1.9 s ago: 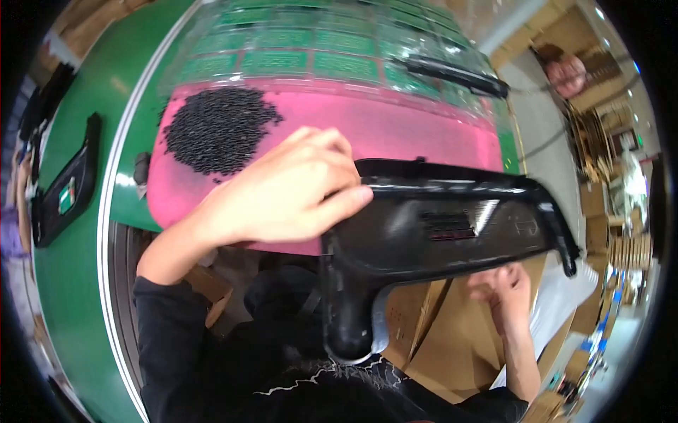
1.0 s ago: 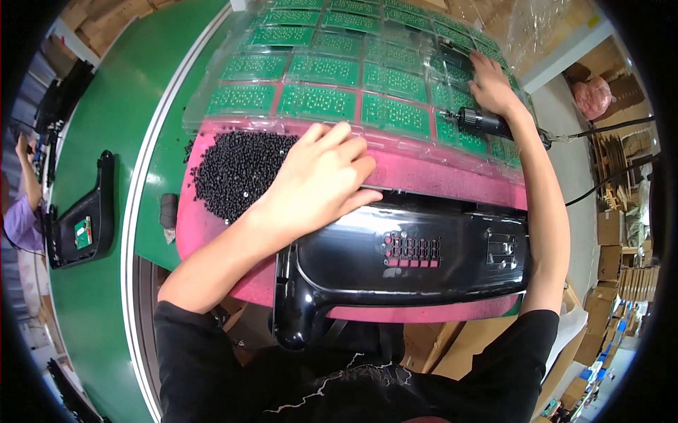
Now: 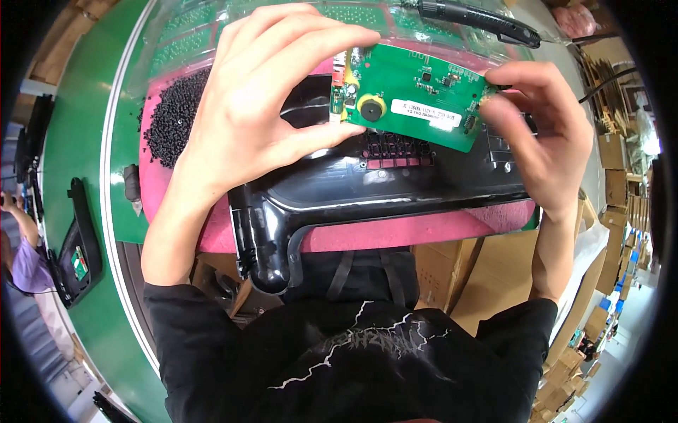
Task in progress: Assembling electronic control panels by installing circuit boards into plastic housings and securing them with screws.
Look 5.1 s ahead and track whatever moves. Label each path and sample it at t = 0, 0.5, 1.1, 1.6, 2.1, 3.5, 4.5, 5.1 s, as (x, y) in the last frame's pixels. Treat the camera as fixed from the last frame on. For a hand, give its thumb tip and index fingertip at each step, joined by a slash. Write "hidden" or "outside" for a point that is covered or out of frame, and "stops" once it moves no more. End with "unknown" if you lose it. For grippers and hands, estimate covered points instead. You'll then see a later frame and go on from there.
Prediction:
green circuit board: (411, 95) (398, 162) (401, 149) (391, 144) (399, 151) (392, 142) stops
black electric screwdriver: (479, 21) (479, 21) (479, 21) (479, 21) (479, 21) (522, 97) (518, 142) (517, 152)
left hand: (341, 115)/(366, 33) (349, 191)/(365, 128) (349, 185)/(366, 112) (342, 178)/(358, 111) (360, 182)/(372, 118) (362, 123)/(370, 113) (386, 162)/(378, 147) (375, 151)/(368, 133)
right hand: (482, 108)/(487, 69) (451, 184)/(466, 132) (444, 180)/(450, 126) (436, 171)/(438, 122) (446, 179)/(450, 127) unknown

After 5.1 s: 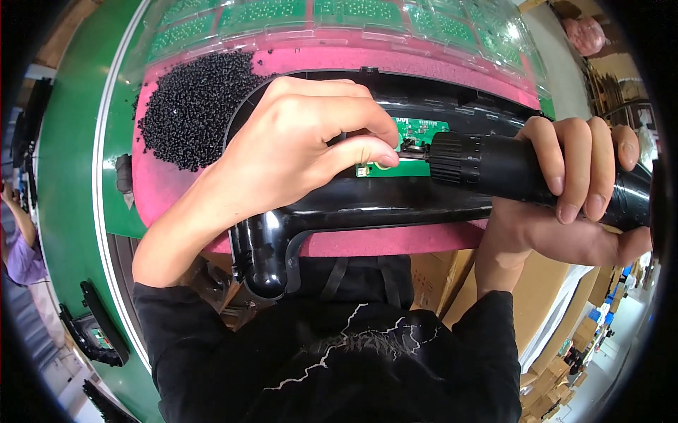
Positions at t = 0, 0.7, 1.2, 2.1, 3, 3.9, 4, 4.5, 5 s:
black electric screwdriver: (535, 172) (543, 171) (560, 124) (549, 104) (594, 182) (518, 125) (521, 122) (485, 95) (491, 104)
left hand: (389, 156)/(382, 137) (386, 150)/(391, 128) (372, 117)/(363, 107) (376, 161)/(375, 143) (391, 167)/(382, 149) (353, 116)/(372, 105) (352, 96)/(368, 87) (366, 100)/(354, 94) (361, 137)/(352, 123)
right hand: (642, 255)/(628, 161) (642, 264)/(636, 170) (633, 153)/(574, 77) (616, 129)/(522, 41) unknown

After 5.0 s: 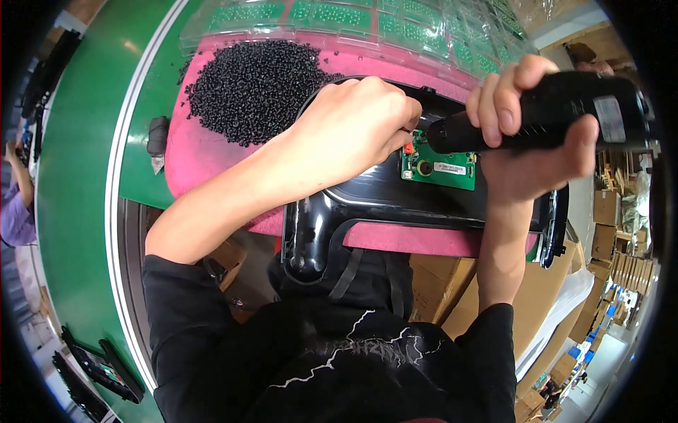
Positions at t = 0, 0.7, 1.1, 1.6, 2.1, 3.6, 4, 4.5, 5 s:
black electric screwdriver: (535, 114) (513, 116) (383, 3) (432, 67) (511, 109) (570, 177) (561, 173) (558, 181) (556, 177)
left hand: (403, 136)/(396, 123) (422, 126)/(413, 119) (373, 77)/(375, 74) (365, 36)/(371, 29) (422, 102)/(406, 94) (414, 170)/(440, 115) (385, 173)/(422, 125) (384, 173)/(423, 130) (382, 174)/(417, 138)
right hand: (608, 132)/(515, 67) (626, 133)/(588, 87) (512, 1)/(497, 4) (616, 71)/(546, 21) (612, 110)/(513, 73) (640, 261)/(623, 142) (623, 234)/(589, 143) (624, 239)/(589, 134) (618, 226)/(582, 132)

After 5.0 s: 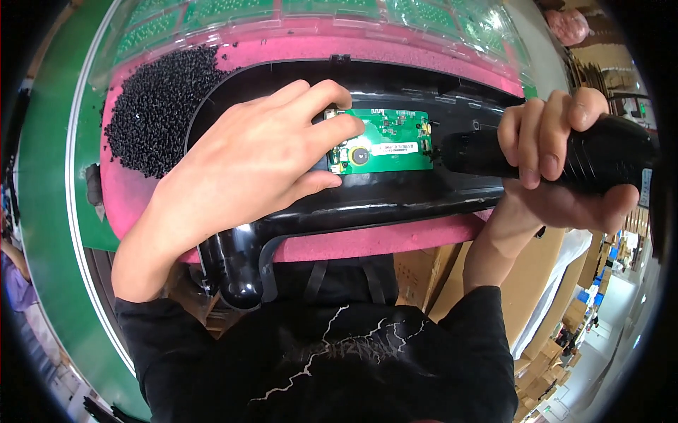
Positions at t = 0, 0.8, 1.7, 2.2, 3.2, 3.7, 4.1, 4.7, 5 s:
black plastic panel housing: (376, 153) (379, 157) (433, 133) (409, 162) hidden hidden hidden hidden outside
green circuit board: (381, 141) (386, 143) (409, 134) (383, 168) hidden hidden hidden hidden hidden
black electric screwdriver: (546, 153) (572, 141) (493, 51) stops
white foam wrapping sheet: (556, 275) (556, 275) (556, 275) (556, 275) (556, 275) (505, 251) (519, 269) (552, 283) (542, 421)
left hand: (318, 179)/(352, 129) (315, 95)/(323, 47) (324, 82)/(295, 61) (293, 115)/(275, 102) (35, 185)/(13, 189) unknown
right hand: (632, 237)/(585, 101) (624, 232)/(548, 112) unknown

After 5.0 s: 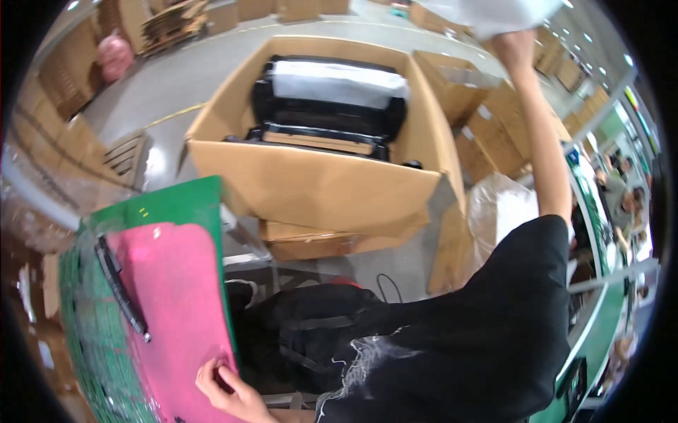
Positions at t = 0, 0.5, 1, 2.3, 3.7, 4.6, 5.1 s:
white foam wrapping sheet: (493, 13) (508, 232) (509, 232) hidden hidden hidden hidden
black plastic panel housing: (318, 151) (318, 151) (318, 151) hidden (209, 274) (218, 370) (216, 372)
green circuit board: hidden hidden hidden hidden hidden (76, 278) (64, 298)
left hand: (218, 370)/(210, 362) (246, 351)/(191, 341) (202, 400)/(167, 362) (256, 378)/(234, 380) (279, 395)/(226, 383) (201, 412)/(197, 418) (197, 413)/(195, 418)
right hand: (501, 26)/(497, 14) (514, 252)/(530, 241) (422, 258)/(423, 255) (333, 199)/(315, 195) (256, 292)/(159, 321) (87, 260)/(79, 264) (68, 283)/(60, 291)

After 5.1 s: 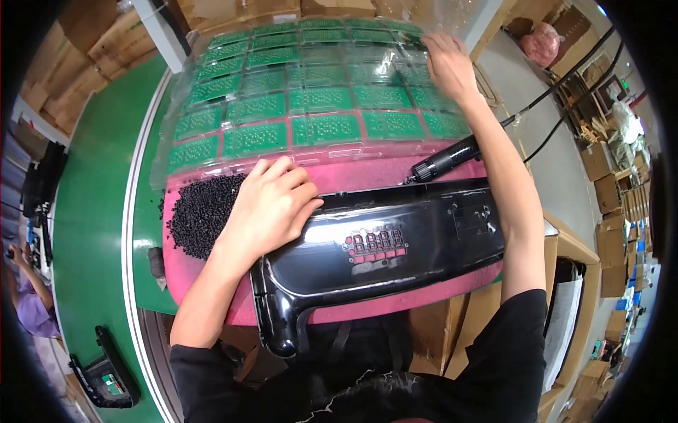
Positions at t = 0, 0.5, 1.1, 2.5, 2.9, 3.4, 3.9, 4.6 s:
black electric screwdriver: (450, 158) (450, 158) (450, 158) (450, 158) (450, 158) (460, 119) (437, 162) (432, 247)
green circuit board: (415, 44) (365, 189) (378, 237) (369, 238) (364, 247) (367, 242) stops
left hand: (315, 205)/(306, 198) (332, 210)/(330, 152) (336, 259)/(352, 200) (340, 265)/(335, 220) (346, 253)/(332, 210) (268, 198)/(278, 182) (293, 199)/(290, 187) (351, 246)/(344, 232)
right hand: (432, 57)/(423, 42) (395, 174)/(374, 159) (421, 262)/(431, 212) (412, 251)/(412, 215) (442, 232)/(447, 188) (489, 97)/(493, 87) (497, 118)/(470, 110) (548, 278)/(516, 211)

